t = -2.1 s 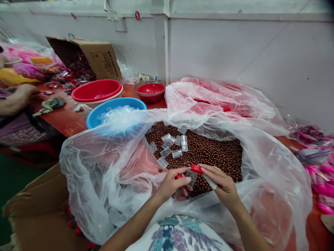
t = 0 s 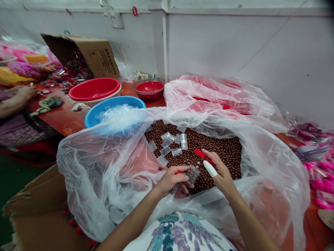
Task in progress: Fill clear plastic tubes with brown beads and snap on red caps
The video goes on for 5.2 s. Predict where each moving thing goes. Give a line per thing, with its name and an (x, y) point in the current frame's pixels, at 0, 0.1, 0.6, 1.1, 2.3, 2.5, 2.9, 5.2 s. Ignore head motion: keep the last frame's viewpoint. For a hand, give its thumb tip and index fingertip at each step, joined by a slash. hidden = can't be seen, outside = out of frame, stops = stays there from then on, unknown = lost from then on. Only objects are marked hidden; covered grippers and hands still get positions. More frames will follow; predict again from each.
clear bead tube with red cap: (178, 177) (178, 177) (179, 177) (181, 179) (183, 180) (181, 179) (185, 182) hidden
red cap: (200, 153) (200, 156) (199, 166) (198, 167) (192, 170) (192, 169) (195, 172) hidden
right hand: (207, 163)/(202, 152) (207, 166)/(202, 154) (208, 175)/(201, 162) (213, 179)/(201, 166) (193, 184)/(194, 168) (193, 188)/(200, 165) (199, 185)/(201, 165) (211, 150)/(206, 139)

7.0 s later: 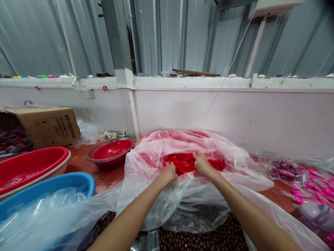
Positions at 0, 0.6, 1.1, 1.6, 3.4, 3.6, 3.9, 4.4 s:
handful of red caps: hidden (192, 165) (195, 150) (199, 228) (204, 241) stops
left hand: (177, 176)/(174, 165) (187, 176)/(185, 155) (192, 159)/(194, 143) unknown
right hand: (198, 163)/(189, 156) (195, 169)/(194, 155) (197, 156)/(195, 139) outside/(198, 209) (189, 165)/(190, 161) (189, 163)/(189, 159) (193, 170)/(194, 162) (227, 233)/(219, 207)

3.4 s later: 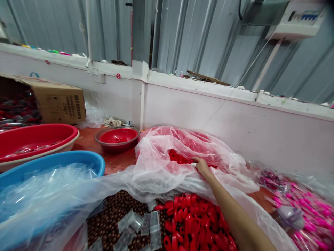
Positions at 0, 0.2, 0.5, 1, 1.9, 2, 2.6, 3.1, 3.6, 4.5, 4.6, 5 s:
plastic bag of red caps: (192, 157) (193, 156) (193, 157) (202, 165) stops
right hand: (190, 161)/(191, 158) (193, 158)/(192, 156) (199, 163)/(199, 158) (222, 214)/(216, 196) outside outside outside outside/(235, 246) outside outside outside (196, 242)/(197, 230)

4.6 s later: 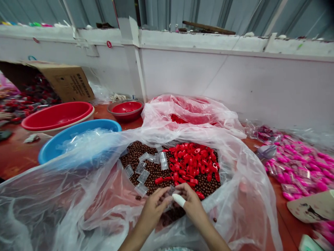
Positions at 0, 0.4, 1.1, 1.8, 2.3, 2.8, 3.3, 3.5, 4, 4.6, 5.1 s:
clear plastic tube: (171, 193) (156, 195) (153, 196) (166, 188) (170, 186) (167, 188) (162, 191) (158, 194) (162, 200) (154, 196) (163, 198)
red cap: hidden hidden hidden hidden hidden hidden hidden hidden hidden (160, 176) (166, 190)
left hand: (172, 198)/(173, 189) (156, 196)/(158, 191) (153, 196)/(156, 194) (169, 190)/(169, 186) (175, 187)/(174, 183) (168, 193)/(168, 182) (161, 195)/(161, 186) (158, 198)/(159, 189) (165, 205)/(166, 195) (153, 196)/(155, 188) (162, 200)/(164, 187)
right hand: (175, 197)/(175, 191) (188, 164)/(189, 159) (205, 165)/(207, 156) (199, 192)/(192, 185) (197, 193)/(188, 185) (192, 193)/(184, 187) (180, 193)/(173, 192) (177, 191)/(173, 191) (171, 201)/(161, 194) (166, 178)/(161, 175) (181, 204)/(165, 187)

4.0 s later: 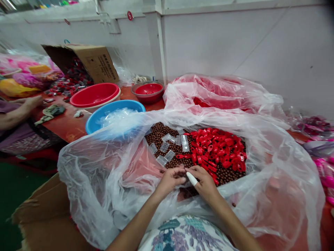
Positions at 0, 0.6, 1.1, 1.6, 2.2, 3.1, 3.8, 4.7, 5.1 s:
clear plastic tube: (183, 176) (176, 171) (185, 174) (186, 179) (187, 182) (186, 183) (188, 186) (180, 197) (180, 197)
red cap: hidden (181, 155) (188, 168) (190, 173) (190, 175) (188, 173) (190, 177) (181, 189) (181, 189)
clear plastic tube: (162, 160) (162, 160) (162, 160) (162, 160) (162, 160) (162, 160) (162, 160) (160, 162) (179, 163)
left hand: (188, 181)/(188, 172) (177, 171)/(178, 165) (186, 176)/(186, 165) (188, 178)/(189, 169) (187, 180)/(190, 172) (186, 168)/(193, 167) (188, 171)/(193, 168) (160, 164)/(164, 159) (181, 165)/(182, 162)
right hand: (193, 178)/(183, 170) (187, 158)/(182, 154) (202, 182)/(188, 165) (209, 193)/(192, 172) (210, 192)/(191, 177) (196, 183)/(199, 170) (191, 191)/(190, 171) (205, 181)/(193, 173) (203, 170)/(193, 164)

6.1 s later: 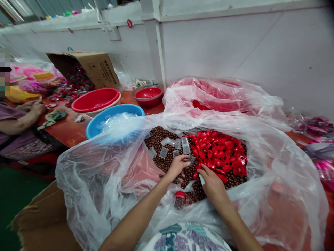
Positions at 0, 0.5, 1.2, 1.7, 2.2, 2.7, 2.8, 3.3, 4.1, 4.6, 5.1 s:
clear plastic tube: (189, 161) (189, 161) (183, 165) (187, 170) (190, 176) (191, 179) (192, 179) (192, 182) (190, 189) (189, 193) (189, 194)
red cap: hidden hidden (193, 156) (196, 162) (196, 169) (200, 173) (199, 173) (196, 173) (191, 178) (190, 183) (191, 184)
left hand: (191, 163)/(191, 157) (191, 164)/(191, 158) (185, 169)/(186, 160) (191, 174)/(192, 164) (194, 180)/(196, 170) (196, 182)/(198, 172) (195, 180)/(198, 171) (193, 171)/(200, 176) (185, 168)/(199, 178) (191, 176)/(200, 182) (190, 176)/(198, 173)
right hand: (210, 184)/(198, 170) (210, 180)/(199, 165) (201, 160)/(197, 158) (200, 169)/(195, 158) (202, 176)/(194, 165) (204, 177)/(198, 171) (204, 178)/(197, 171) (195, 189)/(195, 170) (190, 197)/(193, 171) (192, 199)/(189, 179) (191, 199)/(191, 178)

